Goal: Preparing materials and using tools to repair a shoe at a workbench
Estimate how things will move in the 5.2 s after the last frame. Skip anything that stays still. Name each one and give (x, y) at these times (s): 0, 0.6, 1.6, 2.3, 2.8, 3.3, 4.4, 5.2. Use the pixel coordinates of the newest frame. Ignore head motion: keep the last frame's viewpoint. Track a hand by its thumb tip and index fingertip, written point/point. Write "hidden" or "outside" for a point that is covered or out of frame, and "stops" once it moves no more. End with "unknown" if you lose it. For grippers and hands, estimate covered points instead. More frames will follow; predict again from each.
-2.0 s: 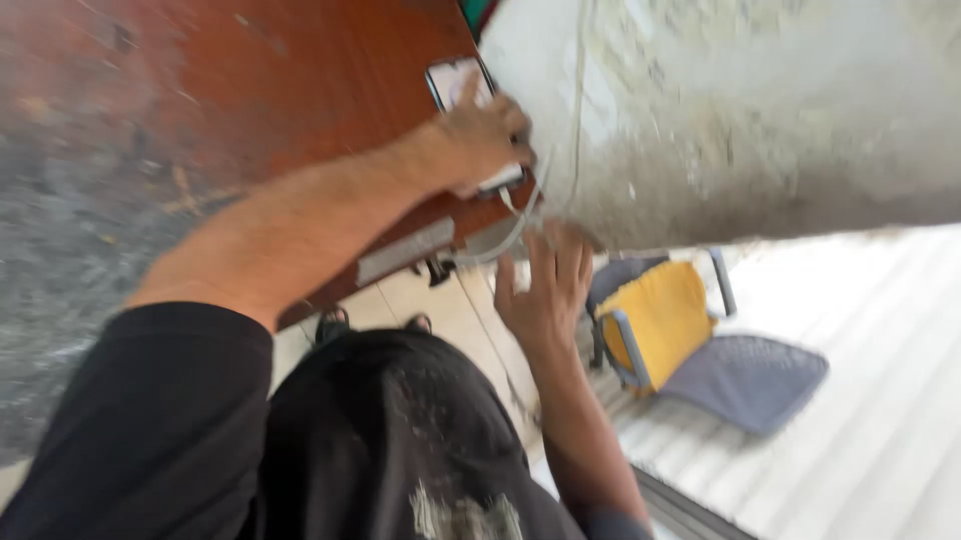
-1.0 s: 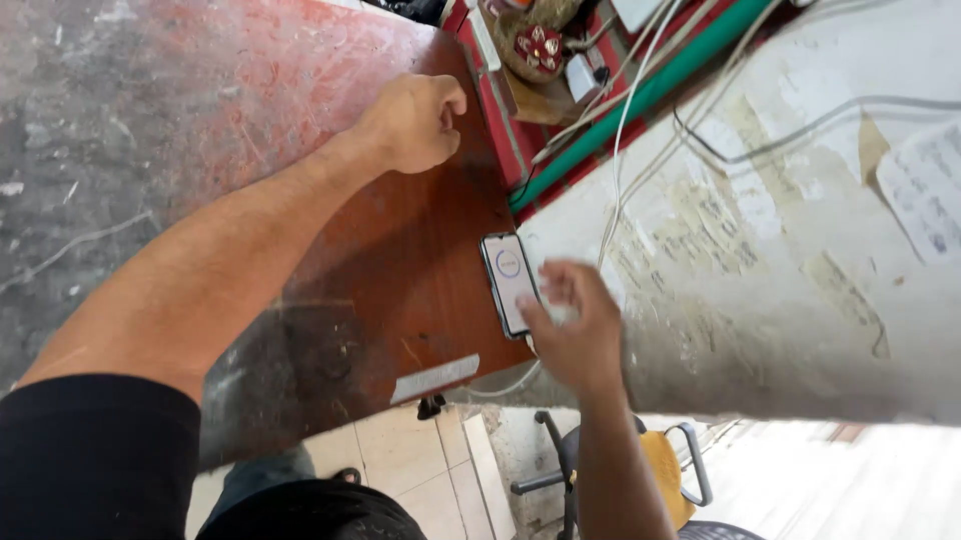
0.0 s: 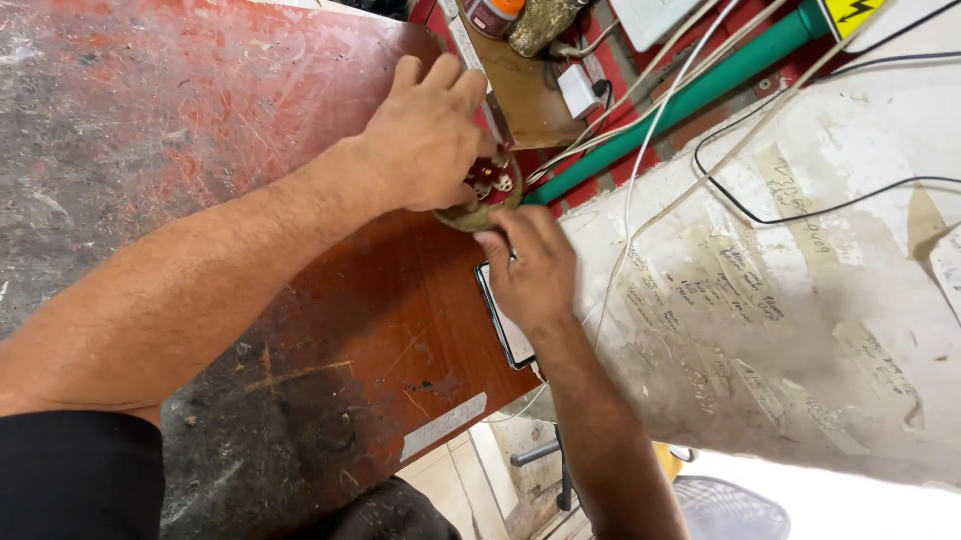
crusty yellowish funnel: (480, 195) (430, 257) (511, 253) (450, 199) (243, 116) outside (167, 380) outside
red and white ornament: (490, 179) (542, 130) (534, 132) (534, 132) (534, 132) hidden hidden hidden
small white-rimmed jar: (486, 15) (486, 15) hidden (316, 38) (111, 207) outside hidden (25, 466)
stubby glue-crusted bottle: (544, 23) (544, 23) (563, 10) (361, 62) (225, 216) outside (194, 436) (81, 469)
crusty silvery bottle cap: hidden hidden hidden (364, 14) (241, 195) outside (202, 414) (101, 457)
dark crusty bottle with pointed tip: hidden hidden outside outside outside hidden (333, 420) (273, 419)
left hand: (478, 203)/(449, 150) (510, 137)/(515, 128) (563, 55)/outside (368, 108)/(376, 21) (216, 281)/(226, 166) outside (208, 449)/(174, 372) outside/(34, 316)
right hand: (480, 232)/(492, 214) (439, 293)/(448, 286) (521, 304)/(527, 291) (469, 251)/(471, 239) (371, 106)/(384, 46) unknown

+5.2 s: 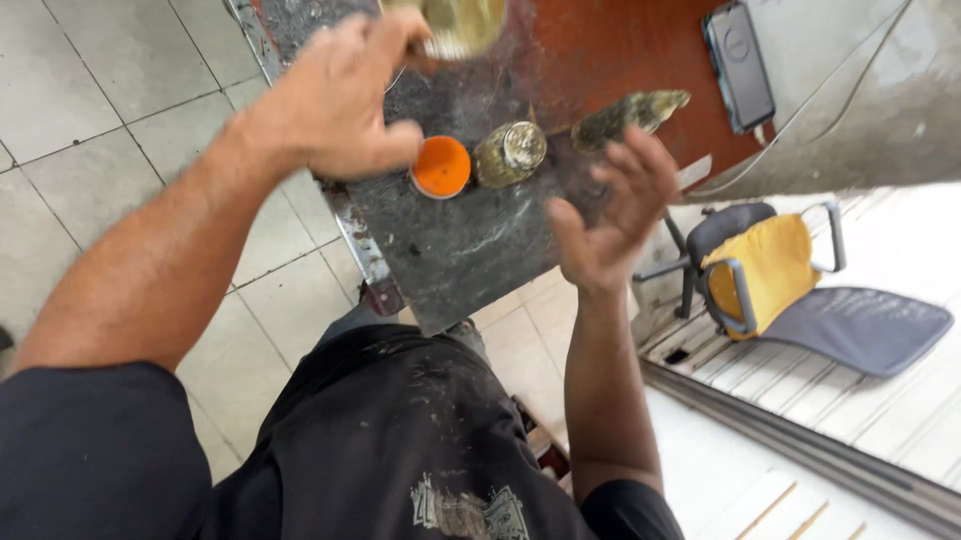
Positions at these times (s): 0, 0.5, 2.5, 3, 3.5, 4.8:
crusty yellowish funnel: (447, 21) (350, 26) stops
small white-rimmed jar: (438, 177) (438, 177) hidden hidden hidden (436, 217)
orange jar lid: (440, 164) (440, 164) hidden hidden hidden (454, 214)
stubby glue-crusted bottle: (509, 154) (504, 96) hidden hidden hidden (518, 108)
crusty silvery bottle cap: (522, 144) (523, 73) hidden hidden hidden (535, 93)
left hand: (406, 129)/(427, 40) (385, 154)/(396, 74) unknown
right hand: (560, 196)/(635, 145) (494, 93)/(533, 69) outside outside unknown

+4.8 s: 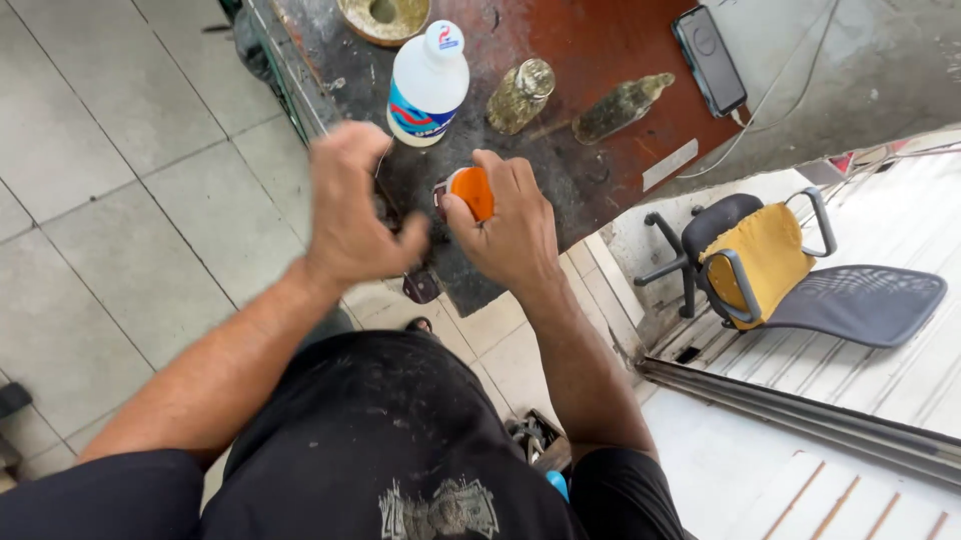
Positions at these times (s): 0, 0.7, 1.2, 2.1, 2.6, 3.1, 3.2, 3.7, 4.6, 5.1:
small white-rimmed jar: (455, 199) (416, 278) (446, 207) (437, 196) stops
orange jar lid: (471, 193) (480, 276) (505, 205) (431, 185) stops
white plastic bottle with blue label: (426, 90) (426, 90) (426, 90) (316, 324) (365, 320) (374, 324) (384, 315) (370, 290) (392, 338) (412, 312)
small white cap with logo: (443, 39) (443, 39) (443, 39) (420, 219) (409, 309) (434, 304) (429, 295) (552, 178) (531, 172) (531, 172)
left hand: (416, 205)/(394, 139) (389, 307)/(452, 289) (450, 253)/(447, 169) (319, 375)/(345, 329) (353, 373)/(384, 304) (354, 370)/(382, 316) (365, 364)/(388, 304) (359, 346)/(396, 271) (366, 376)/(402, 326) (393, 365)/(435, 288)
right hand: (448, 206)/(471, 161) (491, 304)/(482, 273) (502, 186)/(514, 162) (301, 301)/(307, 278) (383, 330)/(378, 286) (412, 343)/(412, 284) (414, 319)/(419, 280) (537, 186)/(553, 163) (450, 329)/(439, 344) (480, 345)/(482, 305)

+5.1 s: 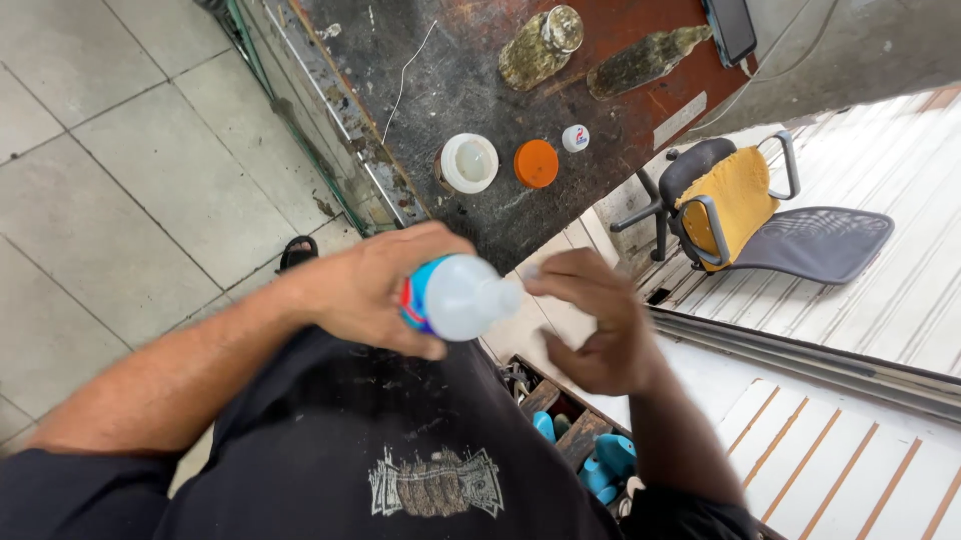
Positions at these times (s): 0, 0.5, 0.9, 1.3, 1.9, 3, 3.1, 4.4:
small white-rimmed jar: (467, 164) (467, 164) (470, 176) (470, 175) (470, 175) (472, 177) (471, 176) (486, 155)
white plastic bottle with blue label: (451, 297) (569, 213) (559, 173) (556, 167) (560, 164) (553, 166) (552, 167) (539, 220)
left hand: (440, 355)/(473, 271) (483, 220)/(462, 114) (481, 204)/(470, 119) (482, 207)/(471, 124) (480, 208)/(471, 129) (483, 215)/(464, 124) (482, 217)/(464, 125) (483, 171)/(495, 115)
right hand: (532, 332)/(530, 290) (542, 232)/(595, 183) (570, 202)/(579, 142) (586, 191)/(576, 137) (588, 188)/(579, 136) (583, 189)/(575, 138) (582, 192)/(573, 139) (541, 257)/(551, 191)

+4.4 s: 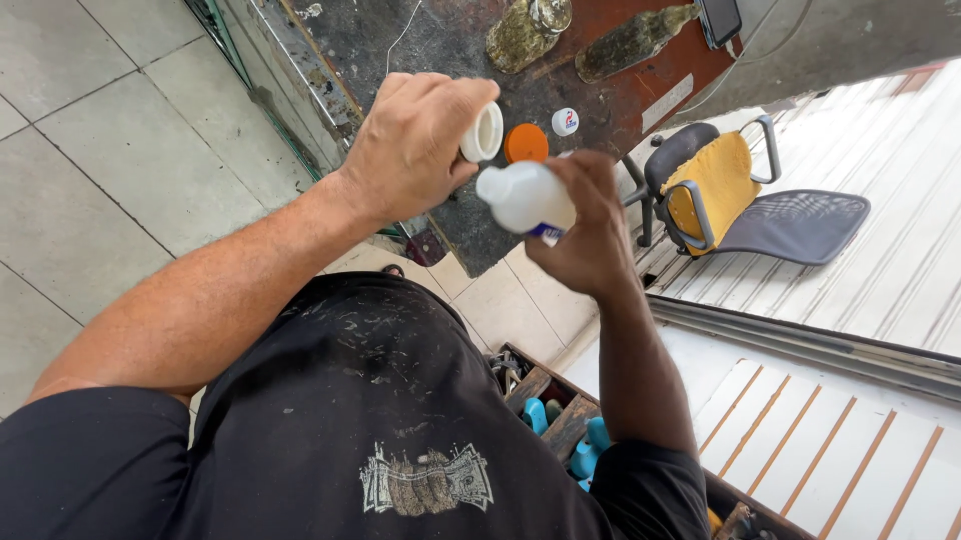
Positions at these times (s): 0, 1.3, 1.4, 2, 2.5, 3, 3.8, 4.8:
small white-rimmed jar: (478, 132) (449, 89) stops
white plastic bottle with blue label: (532, 199) (440, 205) (441, 205) (460, 253) (488, 270) (474, 375) outside outside
small white cap with logo: (565, 121) (565, 121) (565, 121) (563, 121) (573, 245) (569, 414) outside hidden
left hand: (474, 149)/(487, 89) (400, 236)/(445, 151) (398, 238)/(446, 153) (439, 291)/(466, 206) (475, 321)/(491, 227) (437, 418)/(509, 342) outside (264, 427)/(284, 383)
right hand: (534, 237)/(545, 168) (531, 204)/(520, 183) (523, 211)/(508, 184) (559, 135)/(564, 125) (576, 260)/(581, 240) (545, 420)/(569, 406) outside outside

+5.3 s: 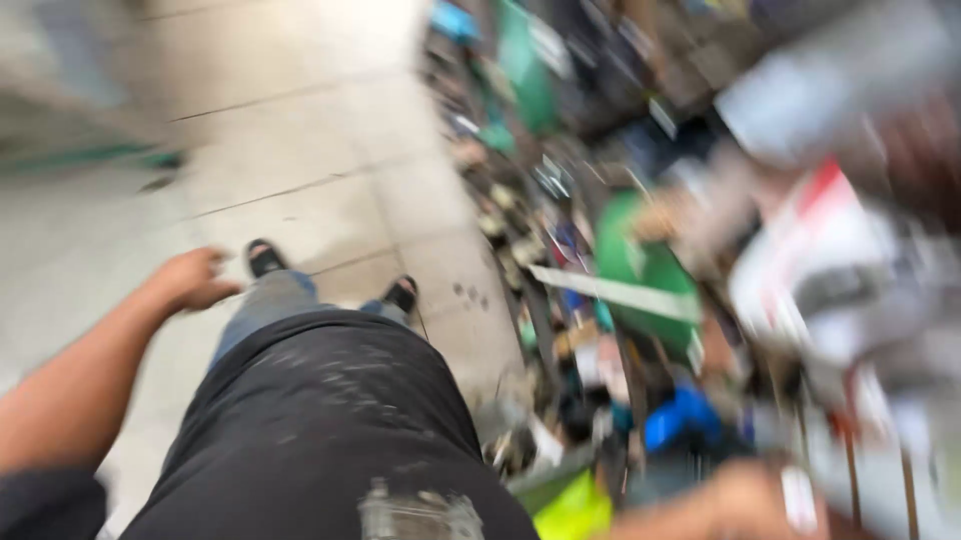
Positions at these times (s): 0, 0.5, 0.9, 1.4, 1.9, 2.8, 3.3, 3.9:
clear bottle of yellow glue: (797, 499) (267, 79) outside outside stops
left hand: (241, 291)/(228, 256) (3, 186)/(10, 158) outside outside outside outside outside outside
right hand: (803, 471)/(848, 518) (239, 35)/outside outside unknown

